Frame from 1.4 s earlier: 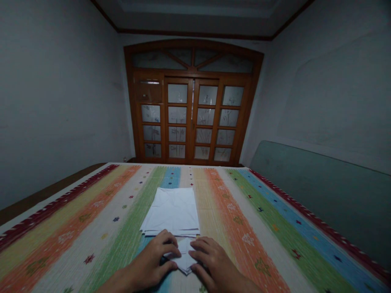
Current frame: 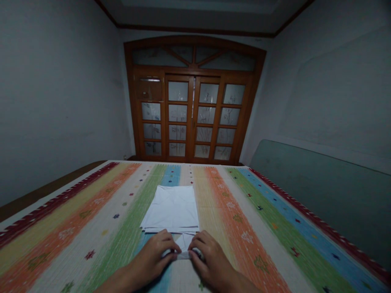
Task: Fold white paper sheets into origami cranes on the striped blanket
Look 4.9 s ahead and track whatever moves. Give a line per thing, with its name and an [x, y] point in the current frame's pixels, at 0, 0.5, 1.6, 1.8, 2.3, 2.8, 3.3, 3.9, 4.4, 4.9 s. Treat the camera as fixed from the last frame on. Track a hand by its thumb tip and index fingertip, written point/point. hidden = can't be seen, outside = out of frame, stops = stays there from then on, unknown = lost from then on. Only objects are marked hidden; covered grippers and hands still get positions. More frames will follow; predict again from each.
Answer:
folded white origami paper: [183, 247] [184, 247] [183, 245] [184, 243] [183, 242] [183, 249] [183, 251] [183, 253] [184, 255] [186, 258]
left hand: [174, 255]/[180, 256] [175, 255]/[182, 258] [170, 253]/[177, 248] [169, 249]/[175, 251] [170, 252]/[175, 252] [172, 256]/[174, 261] [171, 255]/[177, 260] [174, 253]/[181, 237] [175, 254]/[182, 241] [176, 255]/[182, 252]
right hand: [193, 253]/[188, 253] [193, 253]/[187, 251] [194, 248]/[190, 246] [196, 246]/[193, 249] [199, 247]/[193, 255] [196, 263]/[191, 260] [194, 256]/[190, 259] [192, 258]/[189, 258] [191, 248]/[185, 239] [196, 248]/[188, 249]

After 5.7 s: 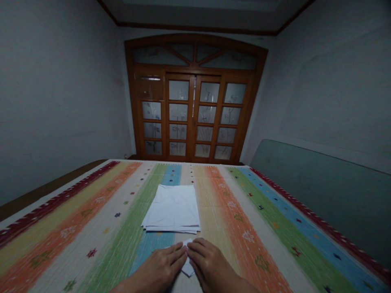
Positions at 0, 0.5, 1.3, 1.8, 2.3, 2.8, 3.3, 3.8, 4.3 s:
folded white origami paper: [187, 259] [183, 258] [184, 257] [185, 257] [186, 256] [185, 258] [185, 253] [184, 249] [187, 248]
left hand: [178, 266]/[193, 257] [168, 268]/[184, 263] [171, 255]/[172, 259] [167, 247]/[172, 253] [168, 250]/[176, 255] [167, 261]/[182, 260] [177, 260]/[184, 260] [176, 254]/[184, 244] [175, 250]/[181, 245]
right hand: [193, 262]/[183, 257] [196, 268]/[184, 253] [196, 263]/[189, 260] [195, 246]/[191, 246] [198, 248]/[192, 248] [199, 267]/[185, 257] [195, 270]/[186, 260] [195, 251]/[191, 252] [197, 247]/[190, 236]

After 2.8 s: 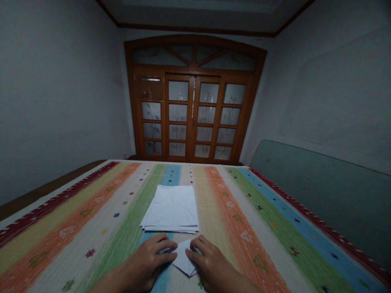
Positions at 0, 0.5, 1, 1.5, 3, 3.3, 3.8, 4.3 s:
folded white origami paper: [183, 257] [183, 252] [183, 249] [185, 248] [182, 249] [182, 249] [184, 248] [185, 247]
left hand: [165, 261]/[180, 259] [175, 259]/[182, 260] [174, 253]/[182, 244] [173, 249]/[179, 245] [162, 258]/[171, 262] [161, 259]/[164, 264] [175, 256]/[179, 254] [179, 253]/[178, 256]
right hand: [197, 267]/[184, 257] [193, 270]/[184, 260] [193, 251]/[189, 252] [195, 247]/[188, 236] [199, 259]/[189, 259] [196, 266]/[189, 260] [194, 259]/[191, 260] [193, 251]/[191, 257]

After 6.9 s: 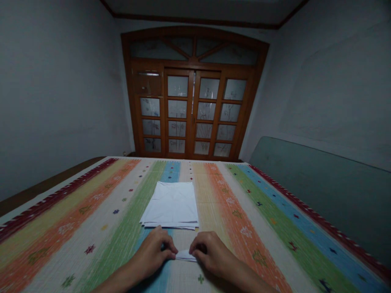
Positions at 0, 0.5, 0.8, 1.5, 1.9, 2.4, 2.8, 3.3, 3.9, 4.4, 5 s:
left hand: [173, 255]/[174, 255] [167, 256]/[173, 258] [182, 274]/[191, 263] [173, 262]/[182, 261] [165, 253]/[166, 264] [170, 257]/[172, 257] [172, 255]/[175, 256] [173, 256]/[175, 255] [170, 259]/[176, 258] [164, 256]/[181, 246] [176, 264]/[182, 260]
right hand: [197, 254]/[189, 256] [194, 259]/[193, 263] [195, 261]/[191, 261] [196, 262]/[190, 262] [195, 261]/[190, 263] [195, 261]/[190, 262] [196, 261]/[191, 256] [195, 256]/[186, 254] [201, 257]/[192, 256] [193, 252]/[189, 255] [193, 265]/[190, 264]

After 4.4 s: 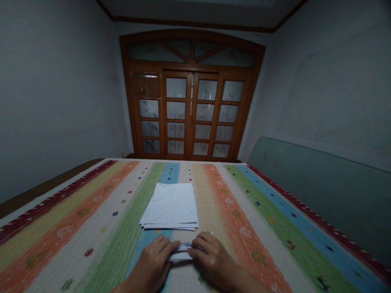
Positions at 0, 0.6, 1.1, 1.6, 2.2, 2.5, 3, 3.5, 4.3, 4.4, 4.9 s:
left hand: [164, 257]/[181, 247] [176, 265]/[182, 261] [178, 258]/[184, 262] [172, 256]/[179, 255] [176, 259]/[182, 255] [175, 256]/[180, 259] [174, 259]/[180, 256] [181, 267]/[188, 262] [182, 255]/[187, 257] [180, 254]/[187, 254] [177, 252]/[185, 250]
right hand: [193, 253]/[188, 256] [192, 265]/[190, 265] [191, 256]/[189, 261] [191, 250]/[183, 245] [194, 255]/[189, 251] [193, 251]/[189, 256] [195, 250]/[192, 257] [193, 265]/[191, 264] [193, 256]/[188, 257] [194, 256]/[188, 254] [196, 254]/[190, 249]

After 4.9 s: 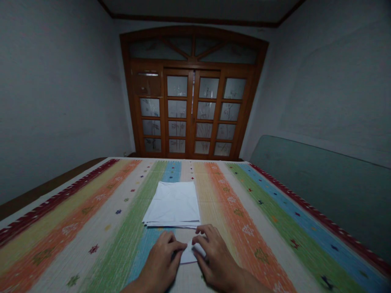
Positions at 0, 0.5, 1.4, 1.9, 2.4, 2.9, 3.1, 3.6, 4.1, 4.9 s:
folded white origami paper: [188, 253] [189, 257] [190, 254] [191, 255] [191, 255] [192, 254] [193, 252] [190, 248] [190, 237] [188, 233]
left hand: [180, 250]/[188, 248] [181, 255]/[183, 258] [185, 257]/[191, 259] [182, 257]/[190, 261] [184, 258]/[190, 254] [182, 260]/[189, 256] [183, 261]/[190, 259] [187, 251]/[183, 236] [190, 234]/[186, 233] [185, 242]/[183, 232]
right hand: [199, 252]/[193, 247] [198, 256]/[193, 256] [195, 260]/[193, 262] [198, 258]/[198, 250] [198, 258]/[197, 241] [198, 259]/[197, 245] [200, 258]/[197, 247] [193, 253]/[196, 244] [190, 235]/[193, 243] [191, 244]/[191, 243]

